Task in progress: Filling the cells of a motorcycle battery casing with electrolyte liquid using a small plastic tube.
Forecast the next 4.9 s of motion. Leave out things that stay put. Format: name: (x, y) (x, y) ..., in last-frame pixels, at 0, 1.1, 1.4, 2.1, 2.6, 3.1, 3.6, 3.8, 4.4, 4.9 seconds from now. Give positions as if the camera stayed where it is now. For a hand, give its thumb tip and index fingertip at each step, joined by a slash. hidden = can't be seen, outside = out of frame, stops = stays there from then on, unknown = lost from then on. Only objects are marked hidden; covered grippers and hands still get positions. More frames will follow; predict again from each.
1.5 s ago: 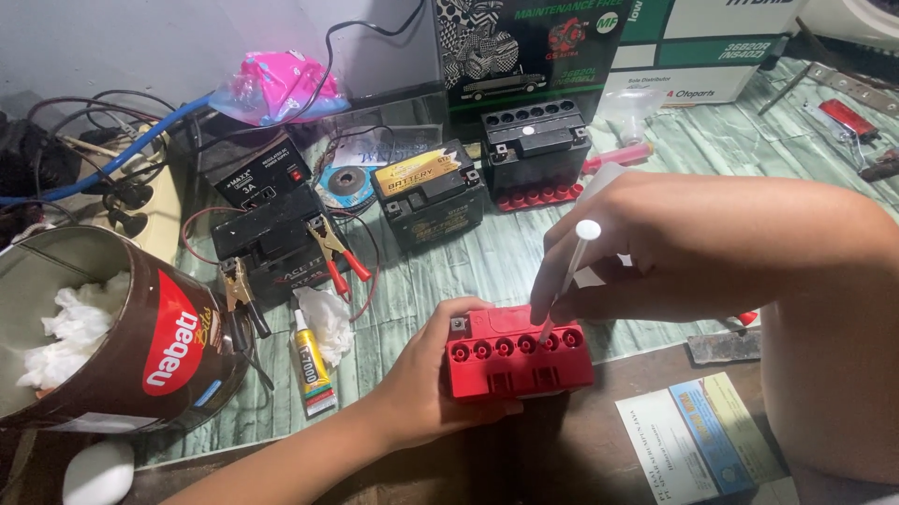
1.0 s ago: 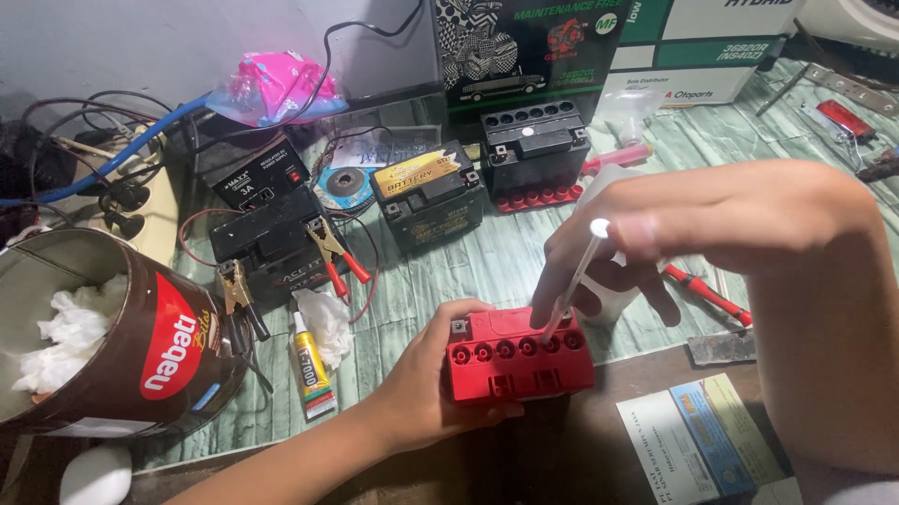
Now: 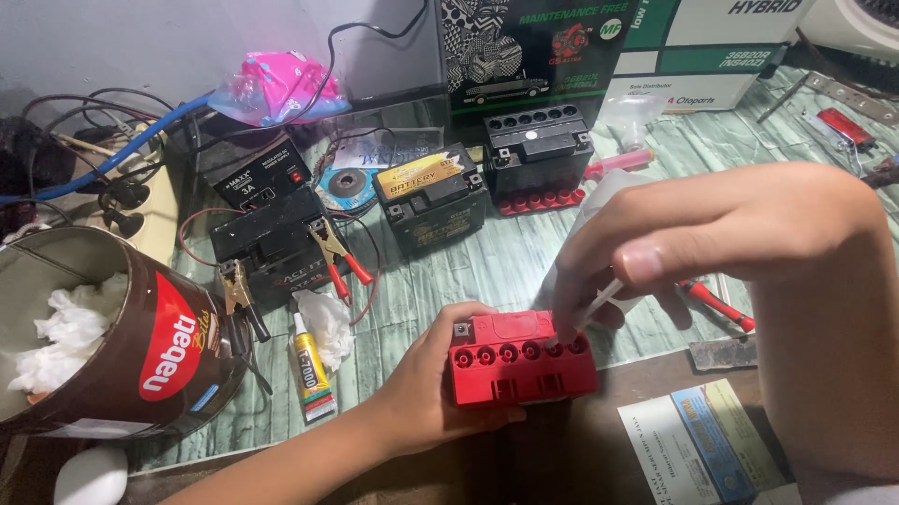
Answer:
small clear plastic syringe with white plunger: (584, 311) (584, 322) (581, 330) (577, 333) (575, 335) (565, 335) (561, 326) (560, 326) (631, 269) (693, 204)
right hand: (626, 266)/(559, 317) (605, 322)/(559, 339) (602, 339)/(570, 352) (600, 337)/(576, 355) (587, 337)/(580, 359) (577, 332)/(573, 348) (576, 316)/(559, 339) (579, 313)/(557, 339) (857, 232)/(790, 272) (762, 180)/(709, 196)

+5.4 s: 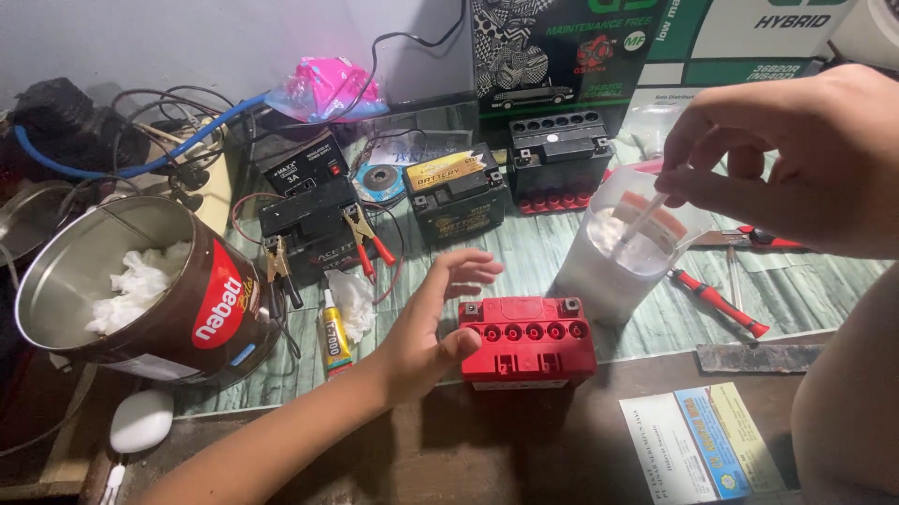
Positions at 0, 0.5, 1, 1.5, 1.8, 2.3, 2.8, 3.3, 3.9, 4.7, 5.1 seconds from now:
small clear plastic syringe with white plunger: (641, 222) (656, 215) (635, 196) (624, 208) (628, 195) (636, 188) (640, 190) (634, 190) (630, 182) (637, 219) (674, 254)
left hand: (468, 338)/(492, 263) (637, 391)/(656, 239) (651, 389)/(658, 207) (655, 382)/(645, 207) (642, 366)/(641, 200) (636, 367)/(636, 199) (641, 366)/(642, 209) (638, 365)/(640, 210) (612, 234)/(606, 170) (639, 235)/(630, 220) (645, 236)/(639, 218)
right hand: (667, 187)/(680, 183) (658, 192)/(662, 181) (646, 182)/(636, 166) (631, 192)/(616, 160) (627, 178)/(606, 128) (644, 152)/(619, 105) (641, 139)/(629, 83) (638, 129)/(629, 77) (666, 92)/(665, 52) (664, 224)/(626, 167) (714, 327)/(632, 245)

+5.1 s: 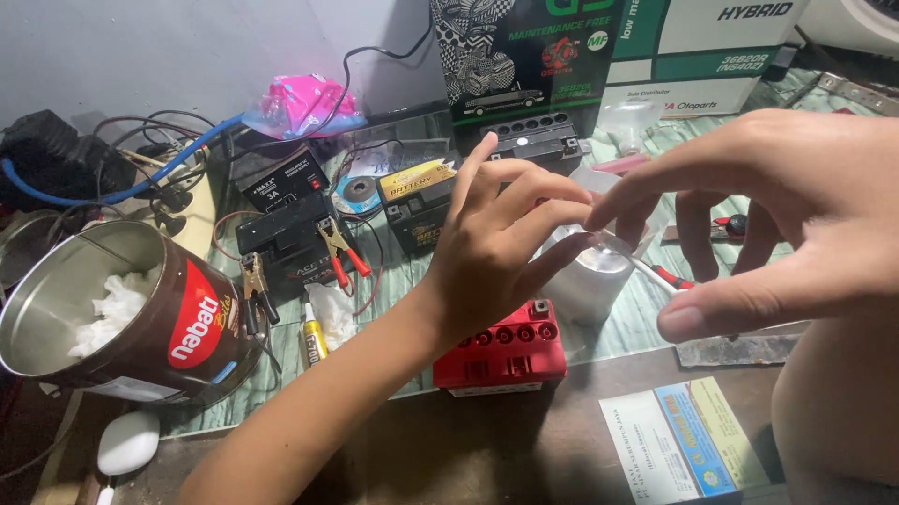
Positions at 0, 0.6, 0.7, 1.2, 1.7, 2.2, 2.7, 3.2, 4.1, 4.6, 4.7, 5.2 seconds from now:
small clear plastic syringe with white plunger: (622, 252) (711, 243) (727, 236) (709, 316) (701, 315) (709, 213) (554, 250) (534, 265) (503, 292) (502, 296) (501, 296) (498, 302)
left hand: (592, 237)/(586, 219) (481, 277)/(488, 236) (455, 298)/(470, 254) (444, 362)/(460, 298) (419, 349)/(464, 300) (488, 404)/(460, 304) stops
right hand: (664, 324)/(587, 246) (863, 219)/(671, 251) (794, 202)/(699, 247) (813, 443)/(680, 302) (795, 447)/(681, 303) (772, 217)/(765, 230) (587, 149)/(577, 291) (546, 188)/(562, 307) (529, 250)/(498, 294) (532, 259)/(492, 287) (530, 270)/(490, 292) (523, 268)/(490, 295)

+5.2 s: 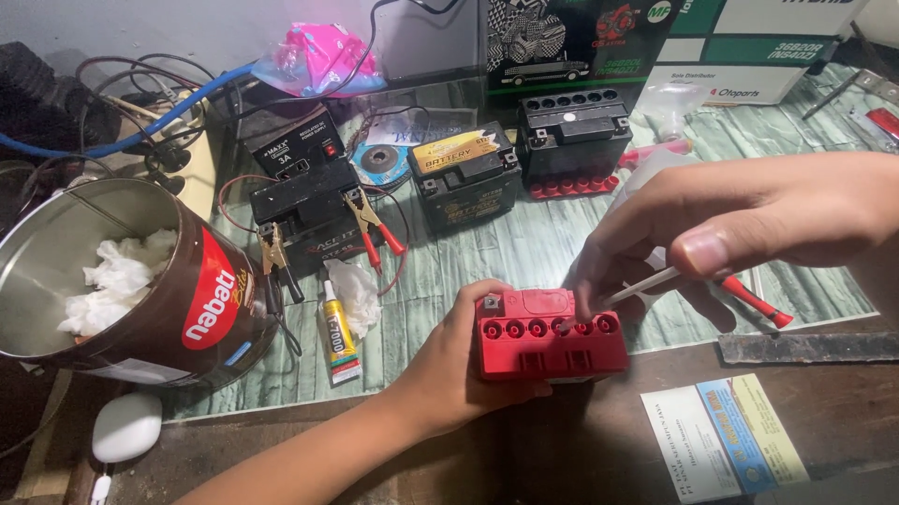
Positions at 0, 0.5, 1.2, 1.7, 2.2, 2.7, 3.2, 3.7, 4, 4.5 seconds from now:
small clear plastic syringe with white plunger: (615, 296) (617, 301) (621, 295) (622, 288) (611, 289) (611, 304) (597, 311) (590, 314) (595, 313) (640, 306)
right hand: (679, 260)/(585, 286) (685, 277)/(586, 291) (680, 269)/(595, 304) (662, 257)/(597, 314) (639, 258)/(591, 318) (649, 297)/(599, 323) (622, 309)/(595, 325) (609, 311)/(597, 331) (620, 303)/(605, 325) (699, 293)/(663, 305)

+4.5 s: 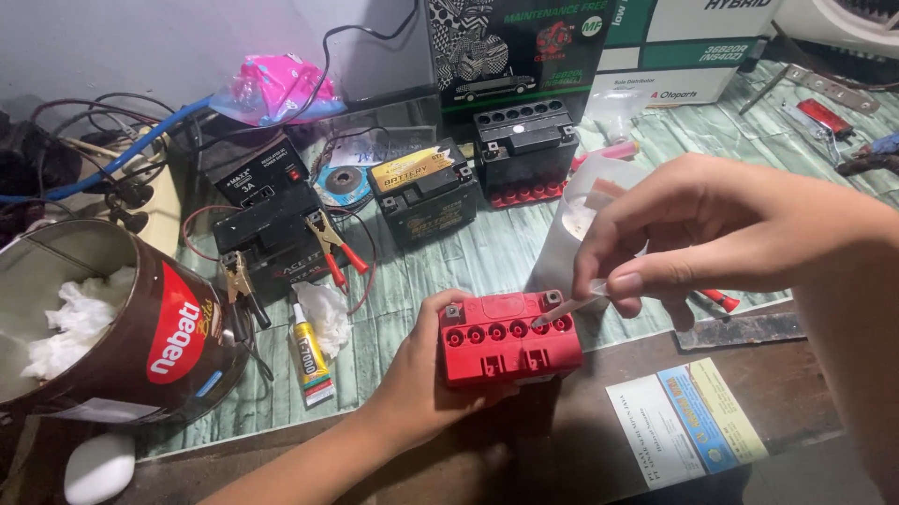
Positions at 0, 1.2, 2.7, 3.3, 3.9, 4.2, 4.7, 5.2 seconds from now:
small clear plastic syringe with white plunger: (569, 304) (680, 146) (651, 154) (650, 170) (662, 198) (646, 187) (635, 186) (634, 164)
left hand: (509, 398)/(470, 301) (511, 398)/(470, 302) (515, 403)/(468, 287) outside/(557, 432) (662, 359)/(671, 220) (649, 348)/(663, 208) (655, 343)/(651, 198) (649, 328)/(652, 168)
right hand: (614, 289)/(591, 302) (727, 119)/(695, 121) (686, 135)/(663, 120) (683, 167)/(668, 153) (663, 172)/(671, 187) (666, 179)/(669, 184) (651, 173)/(668, 184) (669, 137)/(659, 157)

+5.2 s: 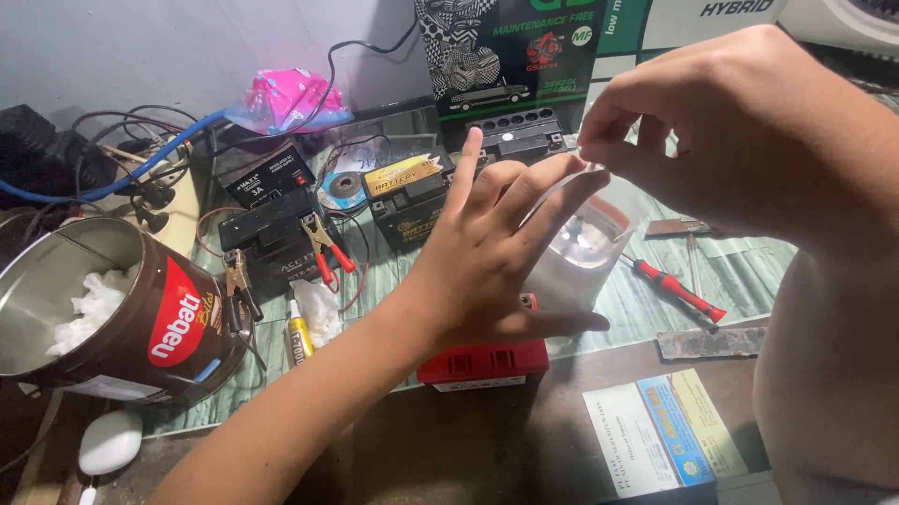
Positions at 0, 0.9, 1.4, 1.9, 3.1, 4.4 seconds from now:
small clear plastic syringe with white plunger: (583, 171) (591, 165) (582, 181) (592, 175) (627, 229) (653, 296)
left hand: (602, 333)/(596, 175) (598, 325)/(598, 180) (592, 330)/(587, 201) (563, 226)/(561, 177) (583, 224)/(581, 211) (460, 395)/(429, 277)
right hand: (617, 145)/(606, 165) (605, 111)/(614, 124) (598, 114)/(606, 133) (627, 87)/(632, 95) (711, 275)/(600, 228) (750, 394)/(661, 295)

